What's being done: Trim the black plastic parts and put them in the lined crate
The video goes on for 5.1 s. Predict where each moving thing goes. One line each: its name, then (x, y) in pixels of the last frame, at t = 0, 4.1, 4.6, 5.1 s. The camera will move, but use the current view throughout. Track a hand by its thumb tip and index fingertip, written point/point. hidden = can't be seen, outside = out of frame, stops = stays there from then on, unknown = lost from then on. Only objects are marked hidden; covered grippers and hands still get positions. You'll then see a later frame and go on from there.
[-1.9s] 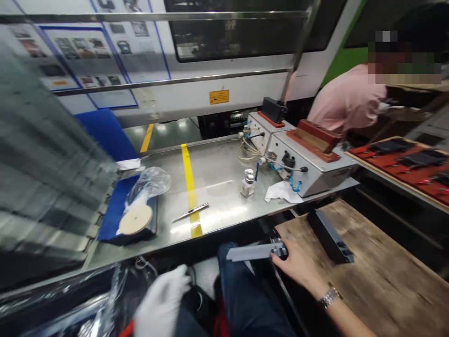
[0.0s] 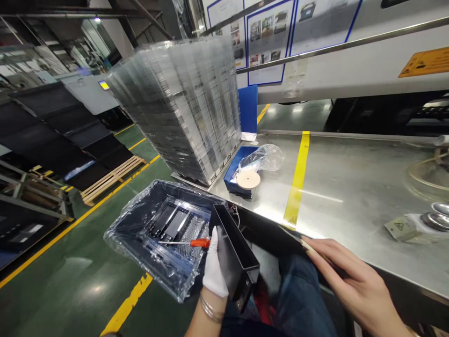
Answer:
black plastic part: (233, 255) (254, 290) (253, 286) (253, 283)
slim metal trimming knife: (297, 237) (282, 262) (267, 257) (284, 239)
left hand: (220, 228)/(234, 227) (237, 248)/(264, 256) unknown
right hand: (308, 257)/(297, 248) (299, 274)/(284, 268) (278, 267)/(265, 256) (291, 251)/(278, 241)

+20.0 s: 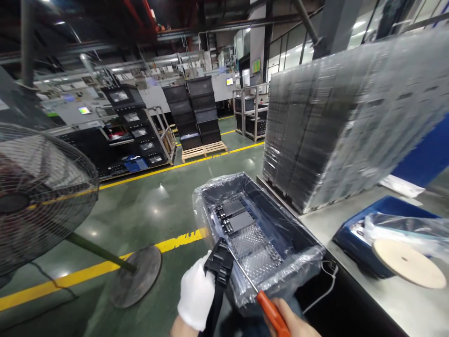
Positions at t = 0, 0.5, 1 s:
black plastic part: (217, 281) (213, 281) (203, 272)
left hand: (205, 263)/(215, 259) (202, 263)/(210, 255) (197, 257)/(205, 252)

